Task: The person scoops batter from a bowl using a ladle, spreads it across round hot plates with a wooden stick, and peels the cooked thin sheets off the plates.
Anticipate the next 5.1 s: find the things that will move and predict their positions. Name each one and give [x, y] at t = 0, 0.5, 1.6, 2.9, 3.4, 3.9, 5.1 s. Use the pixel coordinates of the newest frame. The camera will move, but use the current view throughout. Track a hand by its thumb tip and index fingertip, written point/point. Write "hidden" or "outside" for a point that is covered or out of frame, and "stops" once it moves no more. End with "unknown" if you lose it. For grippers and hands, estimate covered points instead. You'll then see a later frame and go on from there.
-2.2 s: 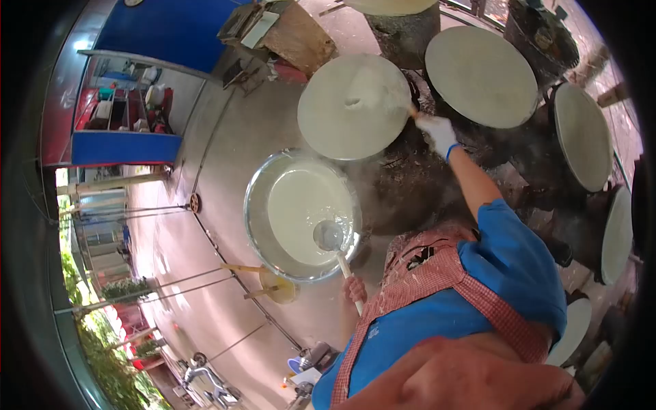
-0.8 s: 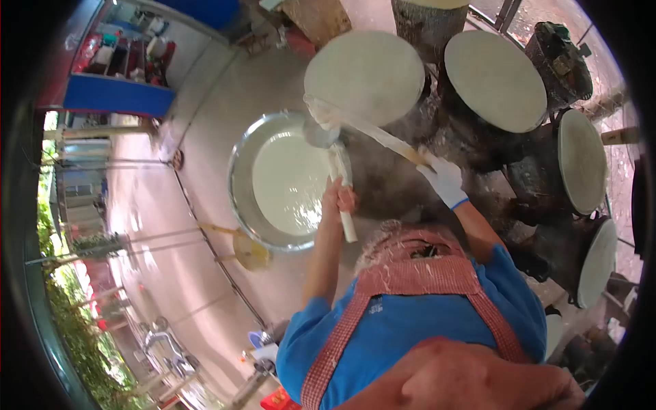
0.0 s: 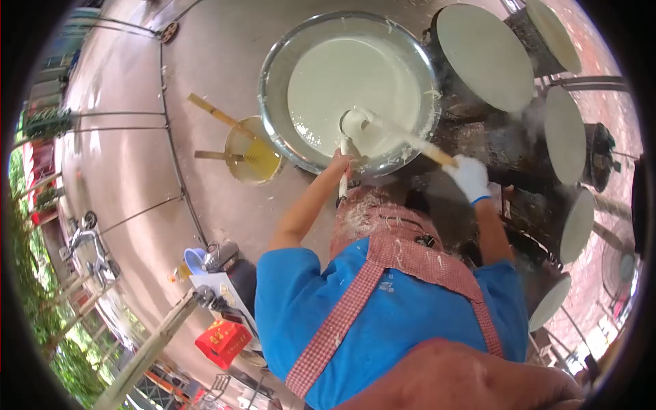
metal ladle with pale handle: [345, 149] [340, 80] [458, 289] [428, 367] [436, 356] [433, 357] [447, 315]
flat wooden spreading stick: [410, 138] [449, 115] [417, 317] [384, 390] [374, 389] [392, 386] [396, 376]
left hand: [353, 152]/[348, 155] [331, 99]/[316, 118] [460, 282]/[454, 294] [429, 357]/[433, 366] [437, 343]/[440, 355] [430, 346]/[437, 355] [434, 315]/[448, 309]
right hand: [444, 170]/[453, 167] [473, 182]/[491, 173] [380, 333]/[378, 328] [370, 381]/[367, 380] [371, 377]/[372, 373] [367, 382]/[368, 379] [365, 383]/[368, 378]

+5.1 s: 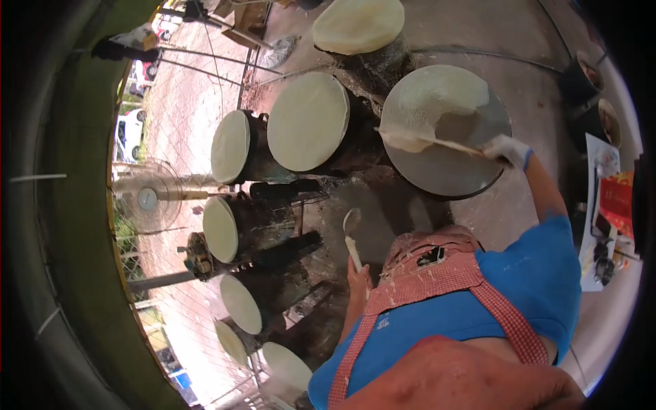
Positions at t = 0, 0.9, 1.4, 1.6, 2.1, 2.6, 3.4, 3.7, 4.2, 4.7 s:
metal ladle with pale handle: [353, 249] [345, 265] [332, 262] [324, 268] [324, 282] [347, 270] [363, 261] [350, 265] [349, 269] [355, 225]
flat wooden spreading stick: [436, 141] [446, 161] [408, 193] [458, 208] [471, 186] [447, 199] [496, 132] [502, 162] [459, 171] [485, 161]
left hand: [367, 267]/[352, 255] [359, 280]/[345, 269] [338, 281]/[334, 267] [323, 290]/[326, 274] [326, 304]/[331, 282] [341, 287]/[351, 279] [359, 279]/[359, 284] [350, 280]/[358, 271] [348, 275]/[347, 279] [356, 233]/[350, 242]
right hand: [488, 153]/[482, 151] [505, 165]/[501, 164] [435, 248]/[440, 239] [460, 263]/[466, 255] [466, 232]/[471, 222] [471, 236]/[477, 229] [494, 167]/[494, 160] [496, 200]/[495, 195] [479, 217]/[480, 210] [501, 191]/[504, 185]

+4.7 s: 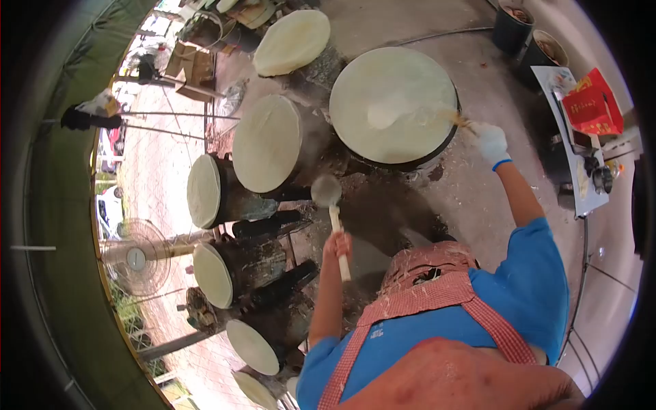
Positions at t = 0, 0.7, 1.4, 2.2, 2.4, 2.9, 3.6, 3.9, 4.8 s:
metal ladle with pale handle: [335, 220] [335, 206] [288, 256] [262, 300] [265, 297] [254, 275] [238, 226] [243, 230] [248, 276]
flat wooden spreading stick: [436, 114] [388, 167] [269, 182] [233, 306] [193, 288] [218, 188] [326, 4] [271, 65] [189, 229]
thin round pale cooked sheet: [212, 275] [212, 275] [212, 275] [209, 279] [202, 283] [163, 214] [278, 44] [275, 49] [275, 49]
left hand: [338, 228]/[335, 239] [344, 214]/[346, 211] [291, 258]/[296, 260] [265, 302]/[268, 300] [267, 299]/[271, 297] [255, 281]/[258, 280] [237, 235]/[238, 228] [244, 241]/[248, 234] [250, 281]/[253, 280]
right hand: [462, 134]/[463, 129] [440, 203]/[434, 189] [312, 199]/[318, 185] [223, 276]/[220, 276] [192, 273]/[191, 271] [150, 176]/[150, 175] [316, 29]/[320, 31] [335, 22]/[349, 21] [195, 209]/[197, 205]

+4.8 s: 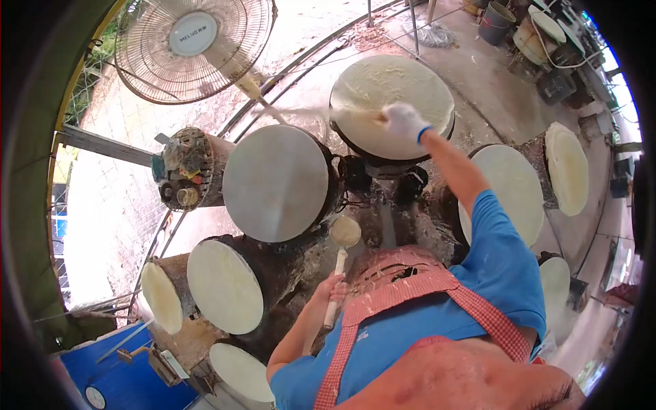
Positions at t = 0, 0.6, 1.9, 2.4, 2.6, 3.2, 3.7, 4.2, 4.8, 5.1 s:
metal ladle with pale handle: [340, 262] [368, 255] [376, 345] outside [351, 407] outside outside [301, 341] [246, 185] [204, 182]
flat wooden spreading stick: [333, 113] hidden [426, 139] outside outside outside outside [349, 293] [310, 164] [297, 157]
thin round pale cooked sheet: [392, 100] [511, 60] hidden hidden hidden hidden hidden [565, 170] stops
left hand: [342, 275]/[341, 270] [365, 266]/[357, 277] [382, 349]/[384, 346] outside [353, 403]/[356, 405] outside outside [298, 344]/[302, 342] [258, 199]/[240, 185] [229, 198]/[205, 187]
right hand: [386, 120]/[388, 117] [565, 74]/[565, 73] [451, 169]/[448, 160] [302, 401]/[297, 396] [313, 409]/[308, 404] outside outside/[312, 402] [399, 283]/[400, 271] [352, 185]/[348, 175] [331, 180]/[333, 174]

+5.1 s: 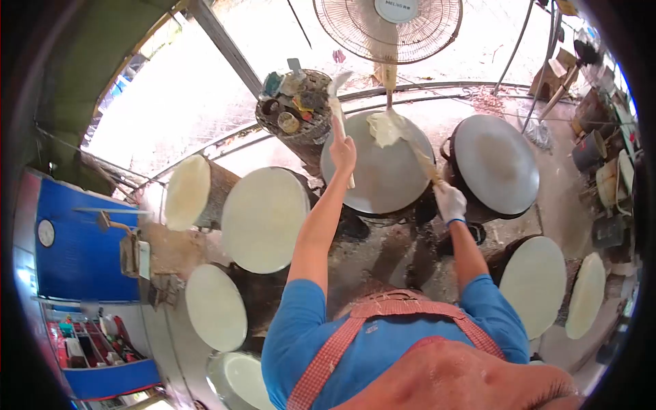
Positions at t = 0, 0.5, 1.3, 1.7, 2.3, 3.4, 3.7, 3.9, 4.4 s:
metal ladle with pale handle: [337, 115] [319, 221] [322, 221] [322, 237] [324, 280] [313, 306] [306, 311] [302, 317] [302, 329]
flat wooden spreading stick: [418, 152] [381, 155] [381, 157] [380, 162] [366, 154] [417, 196] [398, 220] [385, 219] [416, 198]
left hand: [347, 143]/[335, 119] [324, 246]/[315, 226] [330, 250]/[317, 230] [336, 260]/[318, 244] [341, 296]/[320, 287] [333, 325]/[315, 314] [315, 330]/[306, 316] [309, 338]/[305, 325] [310, 345]/[306, 337]
right hand: [434, 186]/[436, 183] [400, 191]/[400, 186] [423, 174]/[420, 175] [424, 168]/[418, 169] [414, 157]/[409, 156] [464, 190]/[466, 193] [420, 256]/[420, 248] [407, 258]/[408, 251] [422, 235]/[425, 228]

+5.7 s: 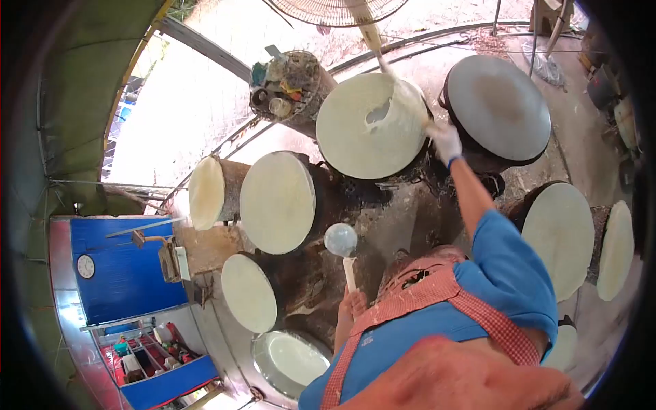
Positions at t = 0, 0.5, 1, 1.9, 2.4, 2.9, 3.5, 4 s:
metal ladle with pale handle: [348, 269] [332, 261] [329, 229] [350, 235] [307, 356] [326, 378] outside [260, 407]
flat wooden spreading stick: [406, 97] [391, 146] [424, 126] [367, 195] [294, 285] [302, 371] [240, 395] [277, 371]
left hand: [351, 287]/[352, 295] [331, 280]/[333, 288] [331, 239]/[331, 249] [349, 243]/[355, 240] [319, 361]/[316, 358] [330, 375]/[330, 379] outside [257, 407]/outside
right hand: [421, 128]/[424, 126] [424, 183]/[423, 178] [443, 155]/[448, 152] [421, 234]/[424, 220] [339, 281]/[340, 273] [299, 360]/[297, 352] [258, 387]/[251, 380] [300, 365]/[305, 356]

